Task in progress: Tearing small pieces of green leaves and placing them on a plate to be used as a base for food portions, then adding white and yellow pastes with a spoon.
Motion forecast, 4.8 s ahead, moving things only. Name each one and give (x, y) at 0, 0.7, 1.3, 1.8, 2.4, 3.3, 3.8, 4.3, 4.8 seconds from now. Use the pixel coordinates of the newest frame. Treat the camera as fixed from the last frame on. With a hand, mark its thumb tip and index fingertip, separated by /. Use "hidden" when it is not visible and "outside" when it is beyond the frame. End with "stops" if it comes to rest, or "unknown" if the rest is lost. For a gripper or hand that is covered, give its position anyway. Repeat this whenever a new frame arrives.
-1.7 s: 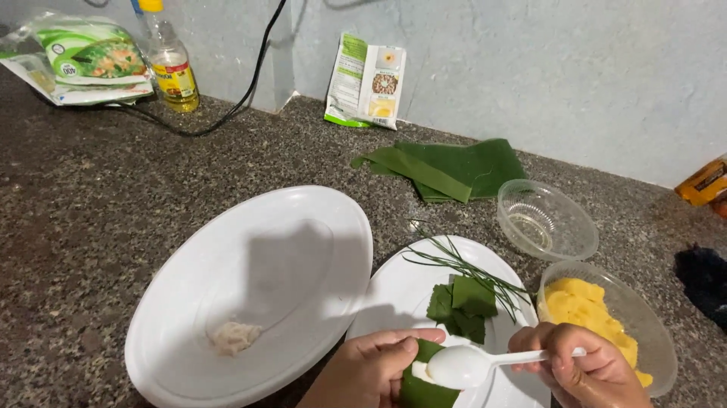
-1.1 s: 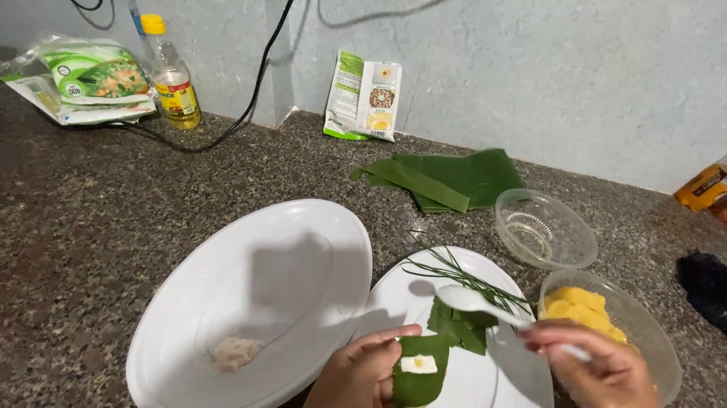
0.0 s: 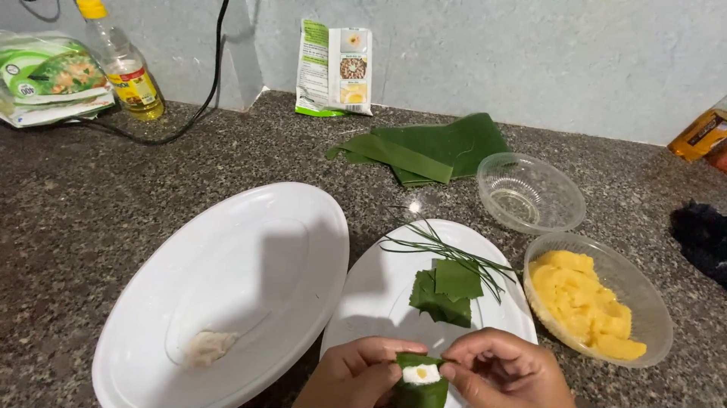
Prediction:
small green leaf wrapper with filling: (421, 377) (421, 397) (422, 389) (423, 391) (419, 370) stops
left hand: (399, 369)/(427, 352) (410, 366)/(427, 361) (409, 374)/(427, 360) (409, 370)/(421, 354) (400, 356)/(413, 341) (420, 381)/(415, 343) (421, 386)/(415, 342) (420, 380)/(412, 343) (420, 379)/(409, 346)
right hand: (443, 375)/(443, 359) (454, 382)/(441, 387) (437, 383)/(432, 370) (445, 372)/(431, 374) (445, 396)/(436, 371) (438, 389)/(449, 379) (437, 389)/(451, 383) (434, 382)/(440, 333) (435, 388)/(434, 330)

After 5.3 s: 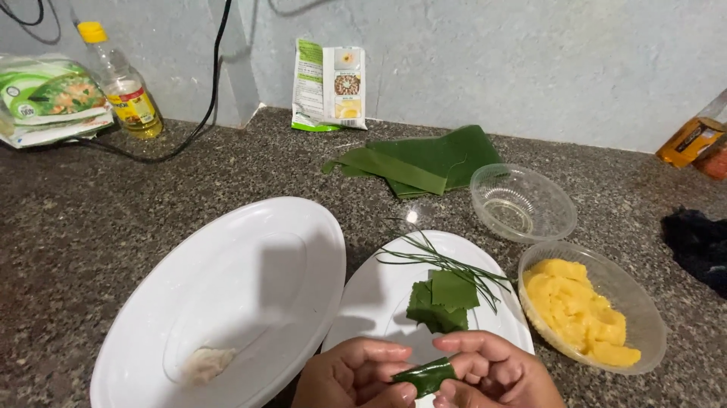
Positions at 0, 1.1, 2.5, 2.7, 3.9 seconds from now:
small green leaf wrapper with filling: (425, 376) (427, 383) (399, 371) (393, 352) (397, 341)
left hand: (417, 390)/(409, 355) (417, 390)/(419, 355) (397, 353)/(400, 358) (388, 344)/(392, 335) (391, 345)/(393, 330)
right hand: (445, 387)/(437, 343) outside/(442, 392) (455, 367)/(444, 348) (478, 331)/(471, 317) (471, 258)/(468, 260)

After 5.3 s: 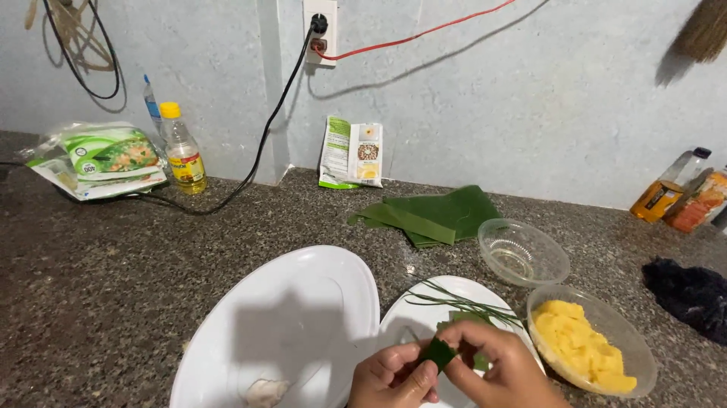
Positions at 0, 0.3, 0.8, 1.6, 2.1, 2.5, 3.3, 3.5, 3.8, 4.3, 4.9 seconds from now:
small green leaf wrapper with filling: (435, 356) (438, 360) (432, 358) outside (448, 371) (436, 360) (455, 373) (449, 368) (468, 386) (457, 383) (428, 360)
thin green leaf strip: (416, 338) (423, 338) (422, 354) (443, 377) (429, 364) (453, 344) (448, 383) (435, 354) (439, 369) (433, 365) (417, 356)
left hand: (433, 363)/(436, 348) (435, 364)/(437, 364) (429, 361)/(428, 356) outside (443, 375)/(437, 371) (433, 369)/(432, 362) (444, 378)/(442, 374) (438, 373)/(441, 375) (455, 386)/(455, 388) (444, 379)/(452, 368) (416, 353)/(419, 351)
right hand: (440, 356)/(437, 358) (443, 371)/(449, 373) (465, 373)/(454, 367) (474, 371)/(458, 388) (473, 381)/(452, 358) (470, 372)/(460, 370) (454, 384)/(448, 389) (478, 366)/(453, 361) (467, 379)/(448, 366) (464, 379)/(468, 360) (444, 391)/(448, 340)

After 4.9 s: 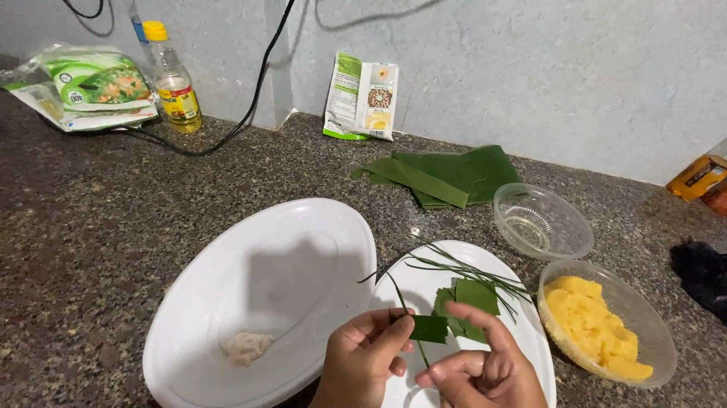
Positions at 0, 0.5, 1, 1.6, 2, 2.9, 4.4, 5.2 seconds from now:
small green leaf wrapper with filling: (423, 329) (454, 383) (439, 368) (445, 380) (426, 333) (429, 327) (425, 346) (437, 343)
thin green leaf strip: (410, 323) (447, 359) (445, 347) (446, 351) (417, 329) (417, 326) (436, 344) (442, 355)
left hand: (410, 321)/(413, 318) (445, 364)/(452, 362) (437, 353)/(444, 345) (442, 364)/(446, 362) (415, 323)/(419, 323) (423, 330)/(425, 321) (425, 348)/(432, 335) (417, 353)/(429, 356)
right hand: (436, 363)/(447, 309) (449, 355)/(440, 344) (444, 365)/(445, 344) (451, 372)/(469, 281) (430, 367)/(433, 359) (439, 383)/(427, 358) (437, 363)/(439, 339) (443, 359)/(440, 360)

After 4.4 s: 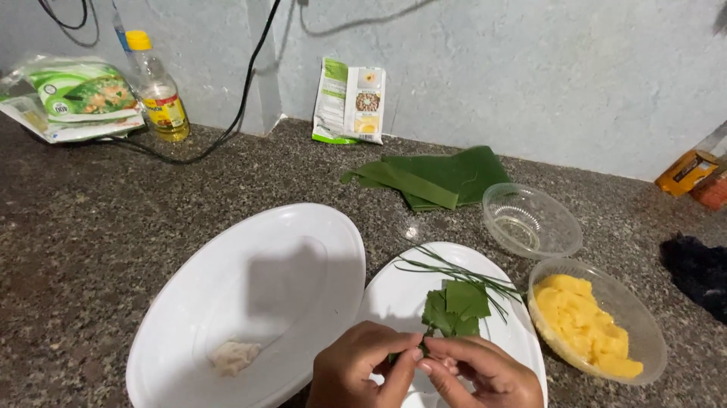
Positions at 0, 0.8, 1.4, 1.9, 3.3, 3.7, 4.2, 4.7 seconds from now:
small green leaf wrapper with filling: (413, 350) (426, 347) (423, 363) (422, 370) (427, 348) (436, 344) stops
thin green leaf strip: (424, 348) (431, 359) (432, 361) (433, 359) (405, 343) (411, 333) (408, 331) (414, 326)
left hand: (413, 352)/(419, 339) (405, 358)/(417, 360) (415, 373)/(419, 362) (434, 378)/(430, 373) (396, 330)/(394, 336) (422, 350)/(407, 328) (414, 339)/(402, 327) (415, 339)/(401, 329)
right hand: (426, 367)/(427, 342) (433, 363)/(431, 364) (432, 366)/(434, 371) (435, 365)/(434, 365) (443, 345)/(436, 333) (447, 340)/(453, 353) (445, 346)/(445, 346) (445, 345)/(448, 340)

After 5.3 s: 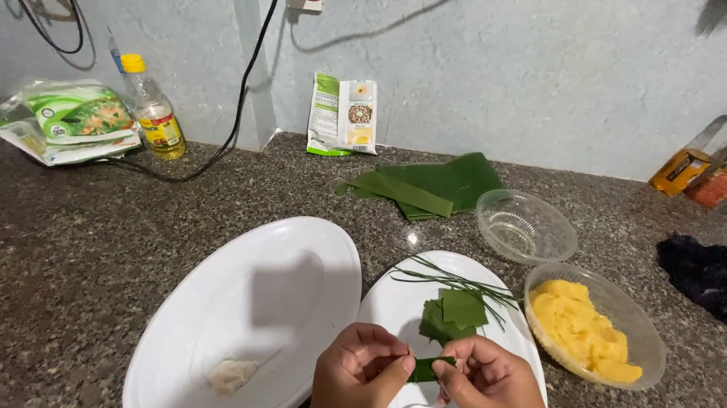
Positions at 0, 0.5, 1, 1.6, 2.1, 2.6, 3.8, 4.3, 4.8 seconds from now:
small green leaf wrapper with filling: (428, 368) (424, 374) (412, 364) (409, 362) (425, 362) (412, 360) (418, 368) (424, 385) (448, 401)
thin green leaf strip: (410, 355) (412, 348) (400, 349) (400, 355) (407, 349) (402, 354) (403, 350) (424, 364) (438, 366)
left hand: (410, 358)/(399, 349) (414, 360)/(405, 340) (400, 349)/(389, 340) (392, 342)/(381, 339) (409, 351)/(398, 330) (396, 345)/(384, 334) (407, 351)/(388, 346) (422, 374)/(409, 361) (441, 403)/(429, 390)
right hand: (434, 366)/(438, 363) (430, 374)/(433, 368) (427, 382)/(431, 367) (420, 387)/(422, 383) (418, 378)/(436, 404) (414, 384)/(411, 383) (420, 390)/(408, 364) (433, 382)/(426, 356) (438, 371)/(434, 380)

